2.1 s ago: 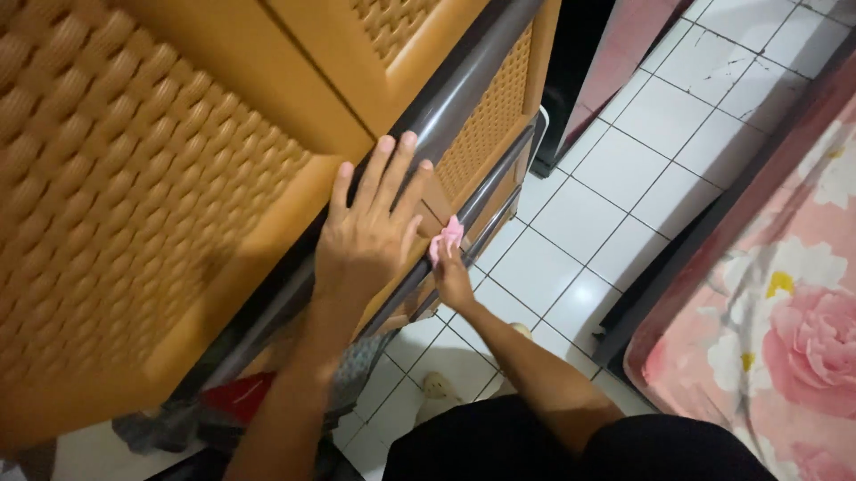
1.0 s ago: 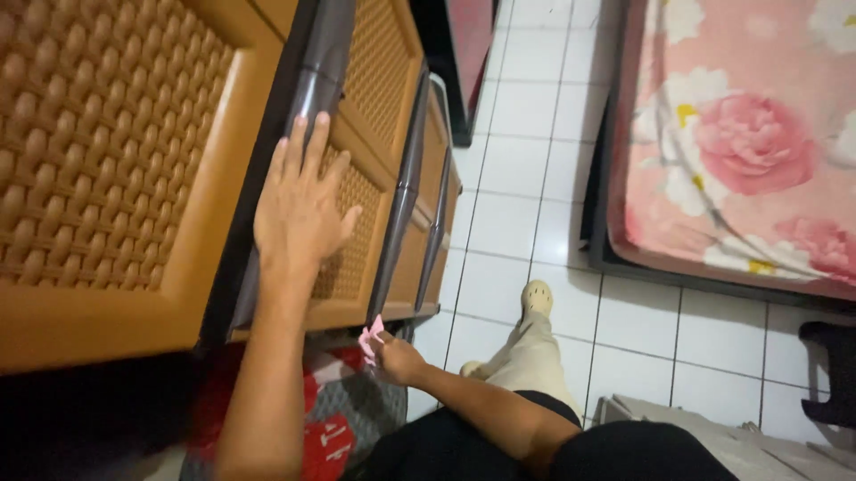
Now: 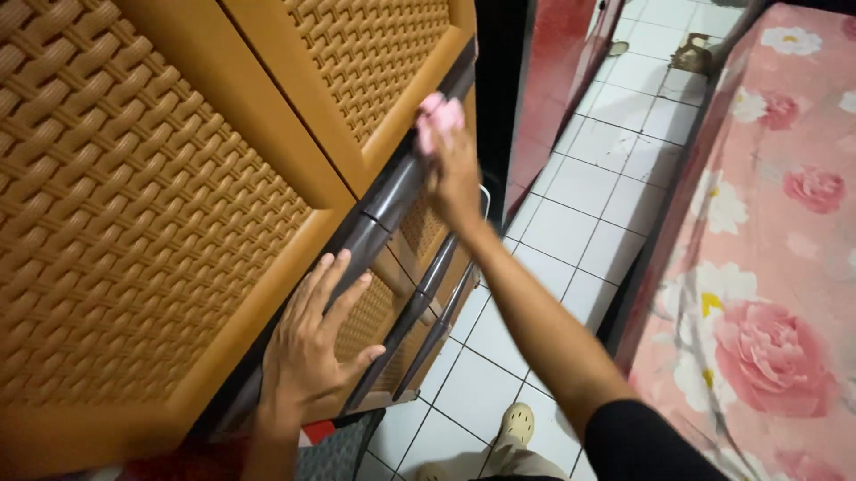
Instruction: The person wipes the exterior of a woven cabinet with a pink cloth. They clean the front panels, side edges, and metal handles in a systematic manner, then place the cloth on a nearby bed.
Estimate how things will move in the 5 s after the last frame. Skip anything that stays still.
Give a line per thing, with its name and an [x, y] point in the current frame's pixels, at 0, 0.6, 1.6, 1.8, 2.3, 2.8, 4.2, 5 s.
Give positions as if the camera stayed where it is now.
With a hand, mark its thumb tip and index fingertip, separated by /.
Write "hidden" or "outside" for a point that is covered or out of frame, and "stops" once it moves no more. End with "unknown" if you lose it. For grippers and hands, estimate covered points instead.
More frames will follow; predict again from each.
pink striped cloth: [437, 122] [402, 170] [280, 332] [196, 298] [388, 135] outside [430, 227] [459, 193]
left hand: [385, 346]/[369, 275] [352, 396]/[343, 303] outside/[213, 439] [258, 450]/[251, 384] [387, 275]/[373, 230] [419, 259]/[410, 214] [412, 270]/[404, 232] [460, 170]/[458, 145]
right hand: [431, 141]/[426, 109] [393, 201]/[390, 190] [294, 373]/[294, 330] [187, 361]/[171, 324] [381, 157]/[380, 105] [460, 26]/[452, 7] [425, 237]/[421, 237] [445, 205]/[451, 199]

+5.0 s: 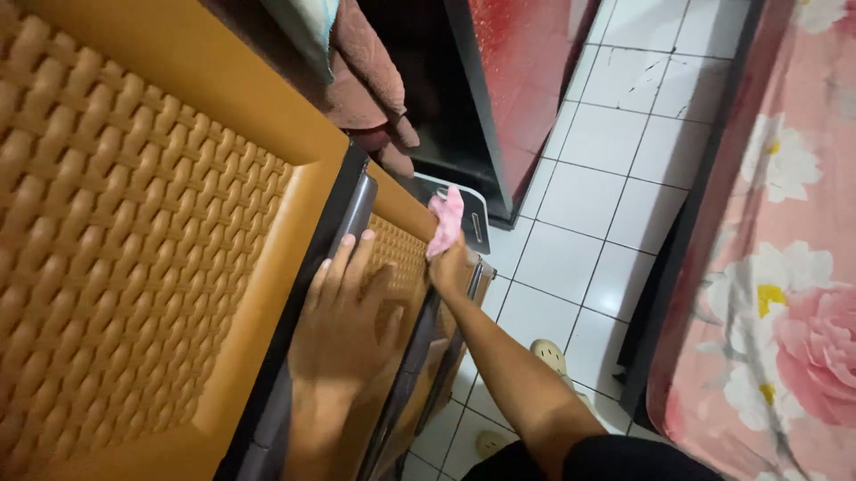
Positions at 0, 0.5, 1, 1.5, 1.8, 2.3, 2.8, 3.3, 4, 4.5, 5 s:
pink striped cloth: [445, 220] [429, 315] [440, 196] [41, 462] outside [146, 432] [186, 399] outside outside [275, 335] [223, 335]
left hand: [401, 305]/[391, 269] [406, 290]/[402, 252] [335, 438]/[326, 406] outside outside outside outside outside outside [281, 462]/[201, 450] outside
right hand: [431, 240]/[438, 229] [425, 331]/[424, 326] [433, 234]/[449, 202] outside outside [184, 470]/[176, 452] [230, 442]/[172, 442] outside outside [297, 342]/[275, 332] [266, 370]/[255, 370]

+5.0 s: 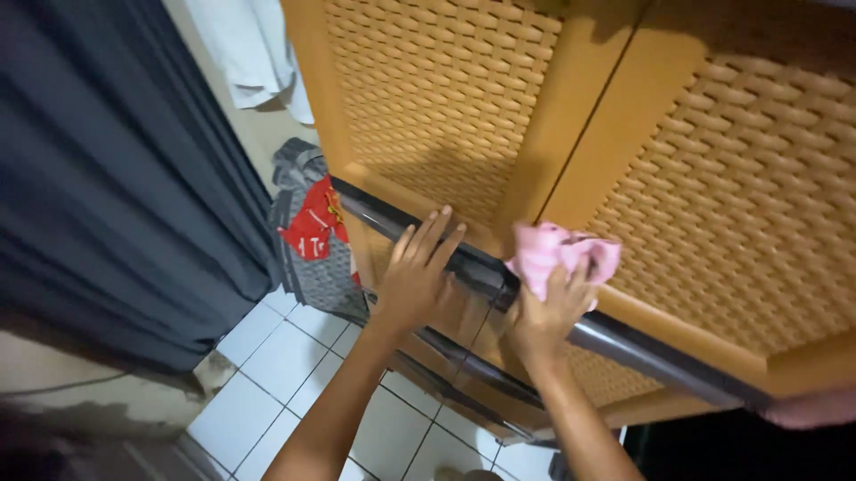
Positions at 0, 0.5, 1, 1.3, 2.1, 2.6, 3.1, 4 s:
pink striped cloth: [562, 258] [489, 268] [427, 332] outside outside outside outside outside
left hand: [450, 273]/[466, 226] [452, 276]/[450, 234] [348, 431]/[323, 390] outside outside outside outside outside
right hand: [530, 282]/[529, 273] [477, 290]/[469, 285] [458, 346]/[421, 350] outside outside outside outside outside

